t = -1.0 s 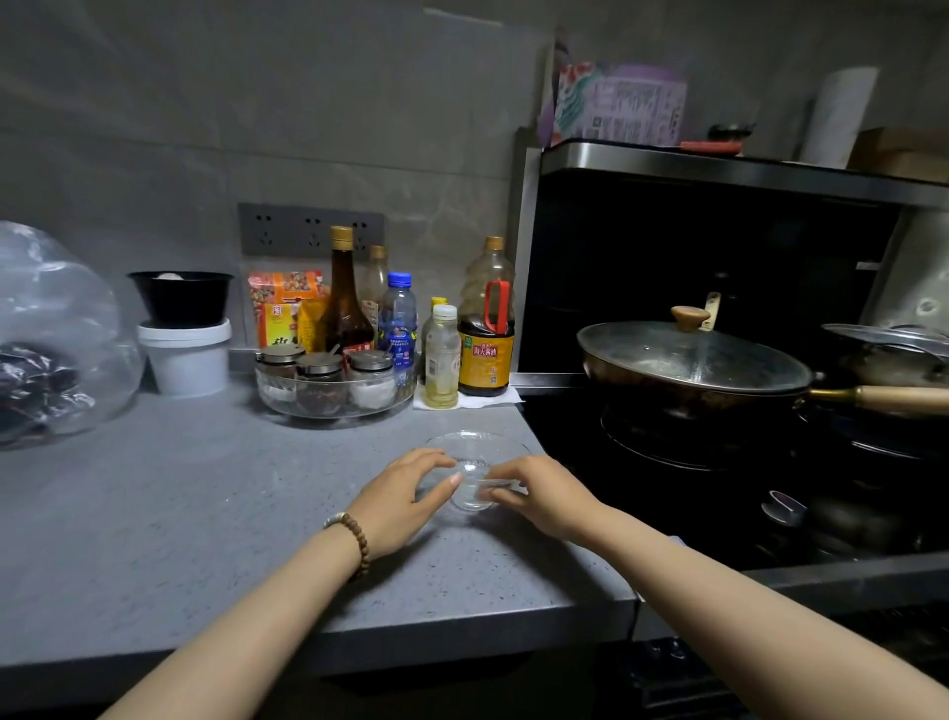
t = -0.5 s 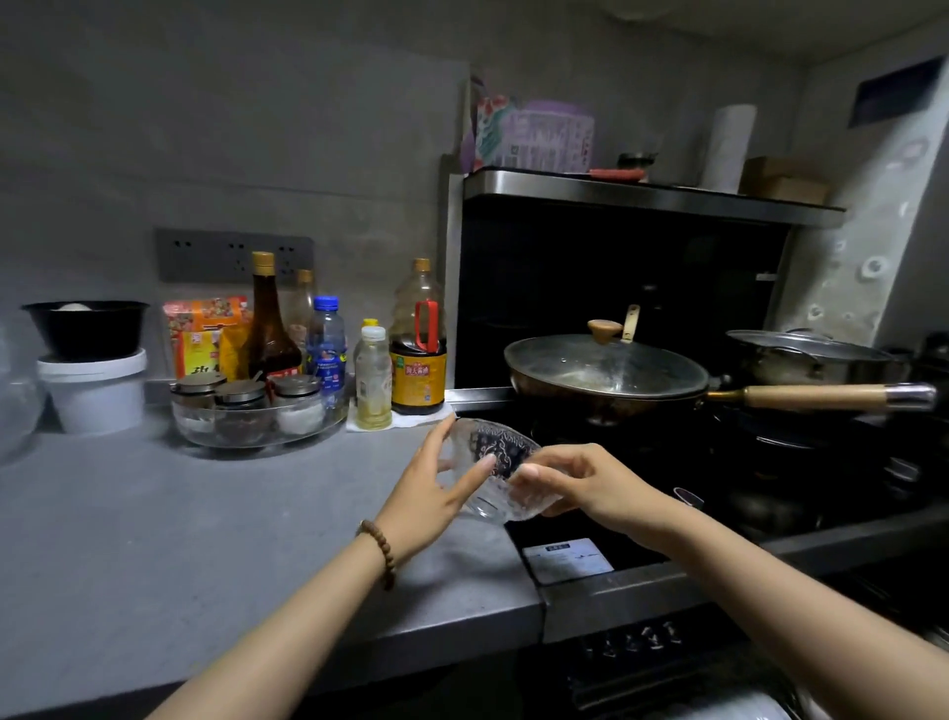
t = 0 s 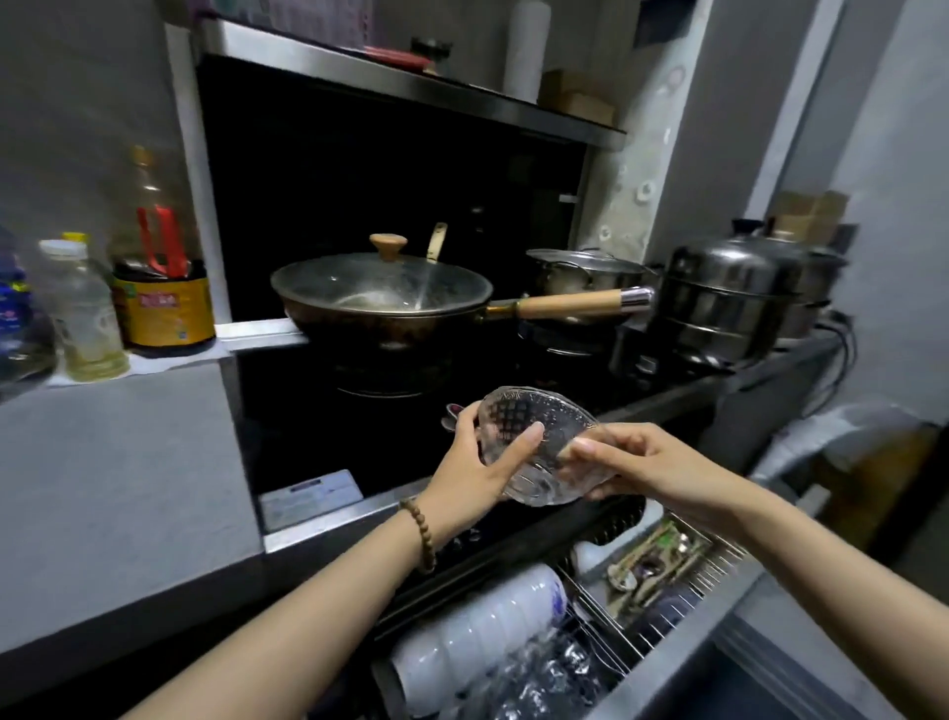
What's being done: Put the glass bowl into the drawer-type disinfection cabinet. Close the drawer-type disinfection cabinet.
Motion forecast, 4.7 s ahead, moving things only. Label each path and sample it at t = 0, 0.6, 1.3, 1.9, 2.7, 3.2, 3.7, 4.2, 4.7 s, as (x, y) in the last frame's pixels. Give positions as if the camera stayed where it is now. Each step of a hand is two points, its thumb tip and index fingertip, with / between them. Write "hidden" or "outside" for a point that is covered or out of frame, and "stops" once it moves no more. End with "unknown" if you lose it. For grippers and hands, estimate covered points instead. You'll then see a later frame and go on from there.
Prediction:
clear glass bowl: (537, 445) (617, 546) (611, 606) (608, 623) (586, 642) (586, 642) (586, 642) hidden hidden
disinfection cabinet drawer: (571, 616) (571, 616) (571, 616) (571, 616) (571, 616) (581, 653) (570, 649) (543, 616) (519, 570)
left hand: (544, 433)/(503, 401) (611, 538)/(575, 517) (585, 650)/(549, 589) (584, 660)/(549, 595) (570, 627)/(542, 568) (558, 578)/(559, 507) (495, 522)/(487, 454) (504, 531)/(490, 454) (506, 529)/(491, 454)
right hand: (578, 443)/(554, 460) (626, 560)/(618, 570) (601, 607)/(612, 619) (591, 619)/(585, 634) (593, 584)/(591, 591) (600, 637)/(640, 592) (583, 616)/(617, 577) (539, 554)/(574, 523) (524, 515)/(562, 491)

